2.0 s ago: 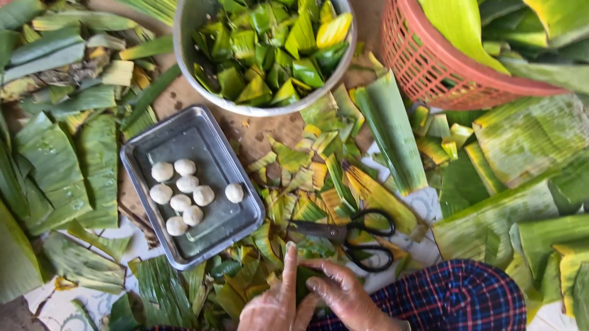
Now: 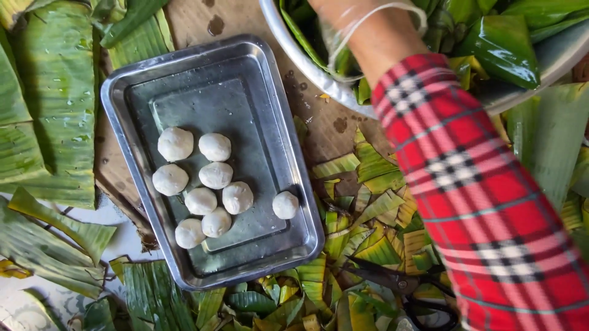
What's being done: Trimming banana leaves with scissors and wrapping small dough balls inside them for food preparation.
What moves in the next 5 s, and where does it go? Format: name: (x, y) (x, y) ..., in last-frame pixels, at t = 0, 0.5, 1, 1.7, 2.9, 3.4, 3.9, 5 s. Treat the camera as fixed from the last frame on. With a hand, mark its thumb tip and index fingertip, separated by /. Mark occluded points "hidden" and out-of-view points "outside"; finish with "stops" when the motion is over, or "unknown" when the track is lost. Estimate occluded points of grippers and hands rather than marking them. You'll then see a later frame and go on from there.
black-handled scissors: (405, 285) (405, 285) (405, 285) (405, 285) (405, 285) (400, 216) (537, 237) (495, 237)
large ribbed banana leaf: hidden hidden hidden hidden (272, 176) (341, 192) (387, 203) hidden

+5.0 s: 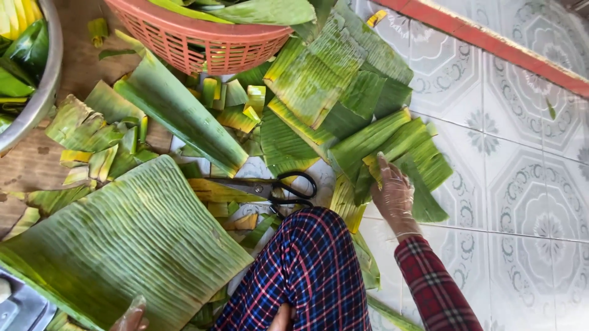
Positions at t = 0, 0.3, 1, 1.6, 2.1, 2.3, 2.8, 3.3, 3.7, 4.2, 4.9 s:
large ribbed banana leaf: hidden hidden (90, 285) (90, 285) (90, 285) (90, 285) (90, 285) (121, 259) (129, 280) outside (101, 290)
glossy green banana leaf piece: (412, 154) (400, 144) (166, 265) (159, 271) outside outside outside outside outside outside outside
dark green banana leaf strip: hidden hidden hidden hidden (207, 223) (150, 264) stops
right hand: (376, 183)/(378, 153) (377, 167)/(368, 144) (211, 251)/(214, 245) (209, 255)/(219, 242) (202, 256)/(207, 245) outside/(132, 286) (155, 321)/(155, 248) (152, 304)/(126, 258) (178, 264)/(176, 251) (178, 261)/(186, 250) (147, 297)/(139, 278)

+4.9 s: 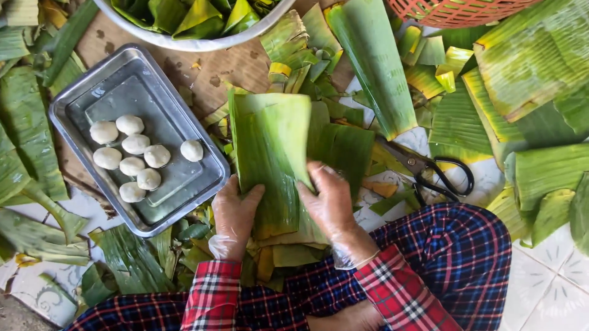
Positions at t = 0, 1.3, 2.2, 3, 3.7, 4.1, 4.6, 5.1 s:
large ribbed banana leaf: (276, 161) (267, 187) (277, 199) (285, 207) (304, 168) (308, 178) (302, 194) (291, 216)
left hand: (266, 186)/(251, 179) (258, 213)/(261, 194) (206, 204)/(261, 191) (269, 225)/(274, 199) (277, 201)/(279, 180) (282, 213)/(282, 194) (262, 197)/(264, 191) (265, 203)/(261, 185)
right hand: (296, 187)/(301, 169) (326, 214)/(315, 160) (318, 206)/(326, 207) (316, 205)/(314, 198) (305, 196)/(340, 143) (309, 206)/(311, 188) (302, 212)/(299, 194) (302, 213)/(285, 207)

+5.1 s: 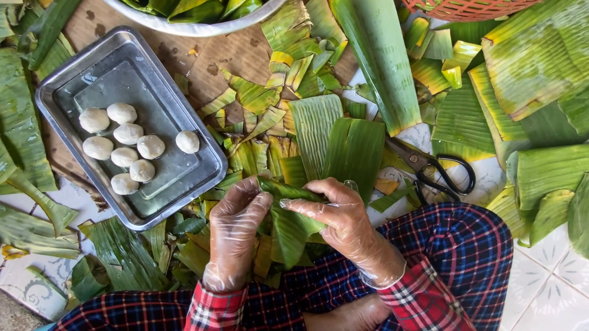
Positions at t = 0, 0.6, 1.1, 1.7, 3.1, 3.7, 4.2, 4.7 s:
black-handled scissors: (421, 163) (421, 163) (421, 163) (420, 167) (393, 185) (340, 203) (347, 215) (340, 217)
large ribbed banana leaf: (293, 216) (304, 214) (303, 184) (267, 173) (255, 161) (238, 160) (260, 172) (284, 206)
dark green banana leaf strip: (354, 158) (354, 158) (354, 158) (354, 158) (347, 173) (343, 159) stops
left hand: (265, 202)/(261, 183) (293, 219)/(295, 188) (267, 209)/(299, 190) (267, 204)/(260, 176) (253, 198)/(240, 170) (242, 197)/(224, 168) (255, 207)/(249, 174) (267, 230)/(282, 209)
right hand: (303, 212)/(286, 206) (309, 208)/(312, 202) (303, 216)/(298, 212) (421, 186)/(430, 142) (394, 208)/(402, 180) (354, 263)/(347, 200) (357, 258)/(350, 220) (359, 272)/(344, 216)

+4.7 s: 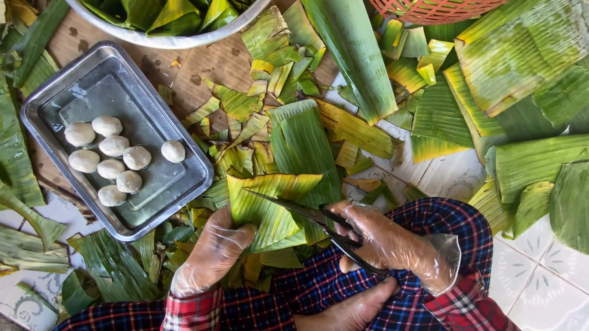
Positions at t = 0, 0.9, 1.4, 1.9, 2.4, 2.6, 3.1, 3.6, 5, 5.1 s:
black-handled scissors: (320, 219) (320, 226) (319, 222) (322, 228) (319, 225) (319, 224) (331, 187) (326, 164) stops
large ribbed banana leaf: (267, 210) (277, 227) (280, 228) (279, 231) (281, 233) (285, 237) (269, 210) (245, 184) (285, 237) (279, 238)
left hand: (250, 235)/(264, 213) (254, 245)/(271, 234) (257, 245)/(278, 229) (259, 246)/(267, 240) (260, 247)/(279, 232) (262, 249)/(278, 234) (255, 226)/(267, 200) (255, 204)/(248, 183) (285, 244)/(276, 224) (284, 242)/(264, 219)
right hand: (341, 273)/(328, 217) (336, 259)/(333, 231) (337, 272)/(322, 218) (338, 259)/(335, 234) (335, 270)/(332, 225) (335, 268)/(329, 224) (338, 223)/(345, 195) (335, 200)/(339, 170) (304, 218)/(304, 201) (304, 215)/(303, 202)

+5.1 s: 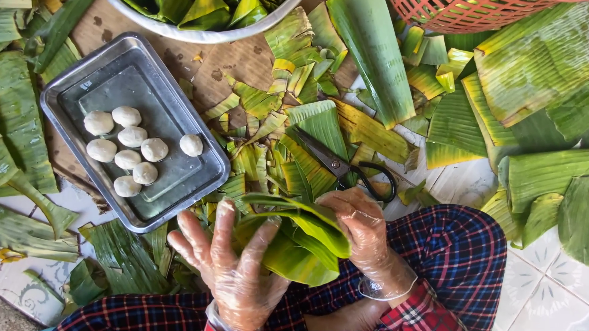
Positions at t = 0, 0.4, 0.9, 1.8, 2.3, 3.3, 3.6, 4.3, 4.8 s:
large ribbed banana leaf: (294, 239) (284, 232) (284, 231) (284, 214) (285, 205) stops
left hand: (298, 243)/(282, 220) (304, 248)/(276, 209) (299, 246)/(279, 223) (293, 249)/(285, 227) (292, 243)/(284, 221) (284, 245)/(281, 217) stops

